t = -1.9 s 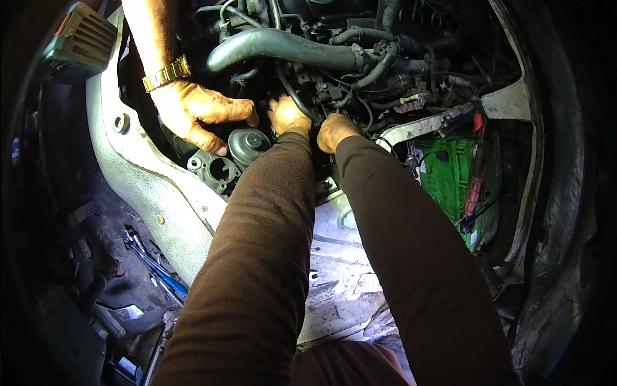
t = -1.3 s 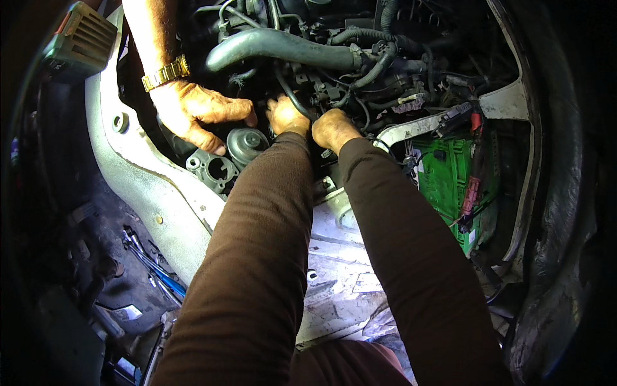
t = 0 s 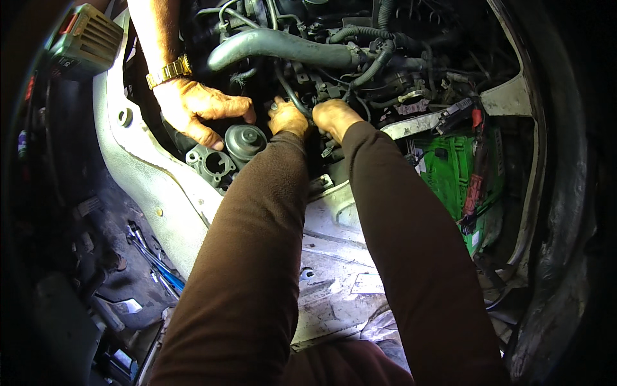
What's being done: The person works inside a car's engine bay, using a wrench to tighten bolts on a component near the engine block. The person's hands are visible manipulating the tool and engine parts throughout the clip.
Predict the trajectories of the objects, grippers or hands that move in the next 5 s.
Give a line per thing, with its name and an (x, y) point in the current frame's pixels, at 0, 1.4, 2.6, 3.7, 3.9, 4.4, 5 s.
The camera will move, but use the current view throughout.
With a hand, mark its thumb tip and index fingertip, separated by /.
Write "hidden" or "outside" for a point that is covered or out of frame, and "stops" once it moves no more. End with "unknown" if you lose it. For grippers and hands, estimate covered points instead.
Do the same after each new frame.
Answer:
right hand: (317, 113)/(314, 121) (323, 128)/(327, 126) (320, 128)/(325, 128) (315, 98)/(312, 102) (324, 96)/(319, 100) (323, 102)/(324, 108) (326, 132)/(331, 132)

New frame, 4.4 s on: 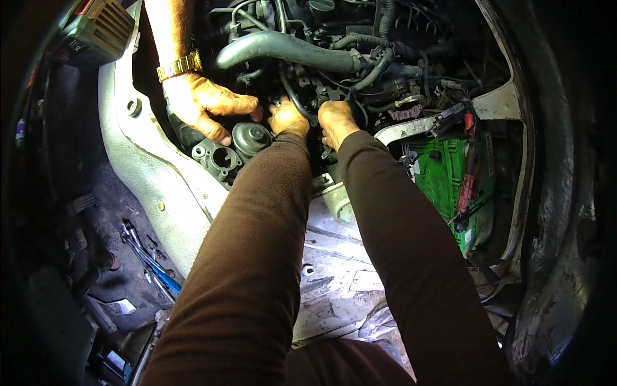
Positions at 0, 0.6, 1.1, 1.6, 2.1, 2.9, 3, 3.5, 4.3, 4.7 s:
right hand: (326, 106)/(326, 112) (327, 134)/(331, 135) (324, 137)/(329, 135) (325, 111)/(321, 118) (329, 138)/(333, 135) (333, 135)/(336, 134) (333, 136)/(336, 135) (333, 117)/(335, 120) (325, 131)/(330, 133) (324, 136)/(330, 133)

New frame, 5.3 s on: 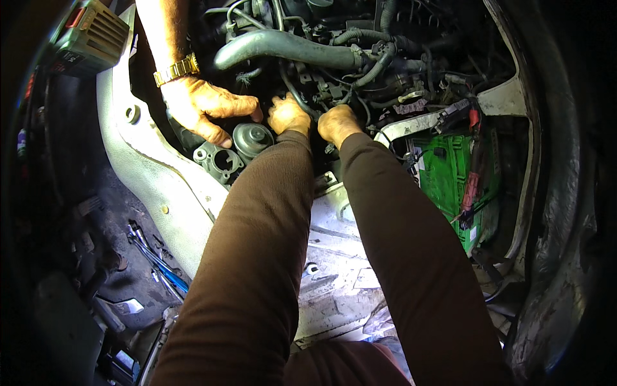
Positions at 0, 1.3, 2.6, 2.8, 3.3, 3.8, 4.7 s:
right hand: (324, 125)/(330, 124) (334, 101)/(334, 104) (320, 122)/(323, 127) (324, 116)/(329, 118) (329, 117)/(333, 116) (326, 124)/(335, 123) (336, 102)/(336, 105)

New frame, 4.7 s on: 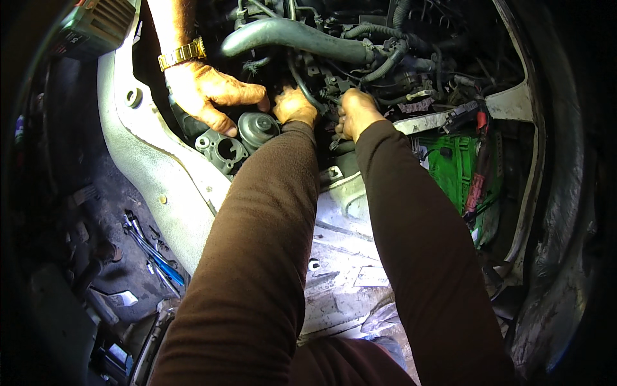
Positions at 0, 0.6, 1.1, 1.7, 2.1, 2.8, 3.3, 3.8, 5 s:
left hand: (310, 102)/(299, 92) (310, 105)/(299, 94) (308, 102)/(299, 91) (308, 104)/(300, 87) (309, 102)/(301, 89) (310, 102)/(299, 91) (309, 104)/(300, 87) (296, 104)/(280, 91) (307, 108)/(279, 100)
right hand: (342, 97)/(342, 99) (329, 117)/(327, 123) (341, 97)/(342, 100) (333, 108)/(330, 114) (331, 114)/(334, 117) (333, 111)/(334, 112) (331, 114)/(333, 116) (328, 100)/(324, 104) (334, 126)/(334, 126)

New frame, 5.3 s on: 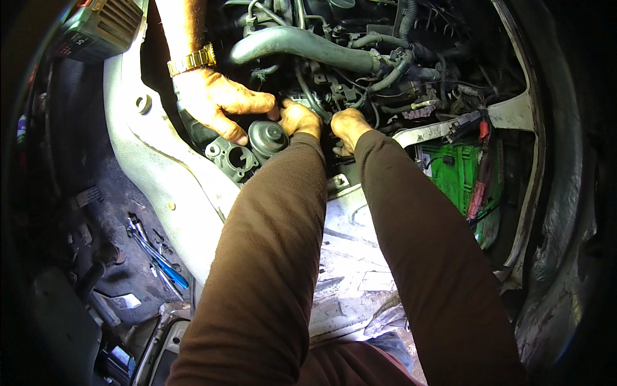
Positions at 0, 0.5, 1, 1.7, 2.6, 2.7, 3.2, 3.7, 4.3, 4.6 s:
right hand: (332, 124)/(330, 128) (331, 122)/(331, 127) (327, 120)/(323, 130) (327, 111)/(324, 114) (325, 128)/(325, 139) (325, 126)/(325, 137) (331, 104)/(327, 109) (327, 130)/(328, 141) (336, 104)/(335, 105) (324, 123)/(323, 131)

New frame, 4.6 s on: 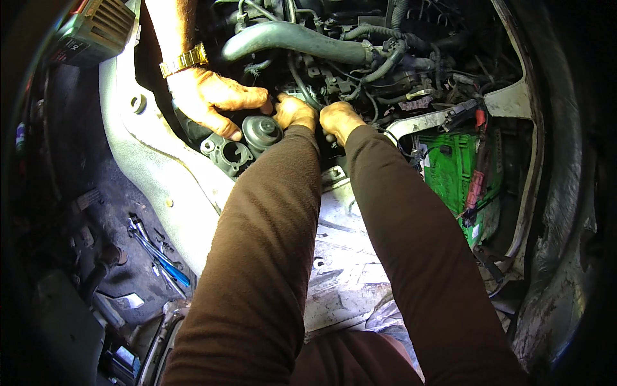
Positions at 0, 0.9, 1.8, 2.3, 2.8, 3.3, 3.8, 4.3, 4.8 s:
left hand: (308, 108)/(281, 99) (311, 109)/(282, 99) (313, 109)/(282, 99) (302, 104)/(280, 93) (314, 106)/(272, 92) stops
right hand: (324, 115)/(324, 124) (328, 125)/(331, 124) (333, 99)/(326, 106) (325, 115)/(324, 123) (328, 108)/(328, 115) (331, 99)/(326, 104) (324, 119)/(328, 125) (328, 124)/(332, 125) (325, 114)/(322, 119)

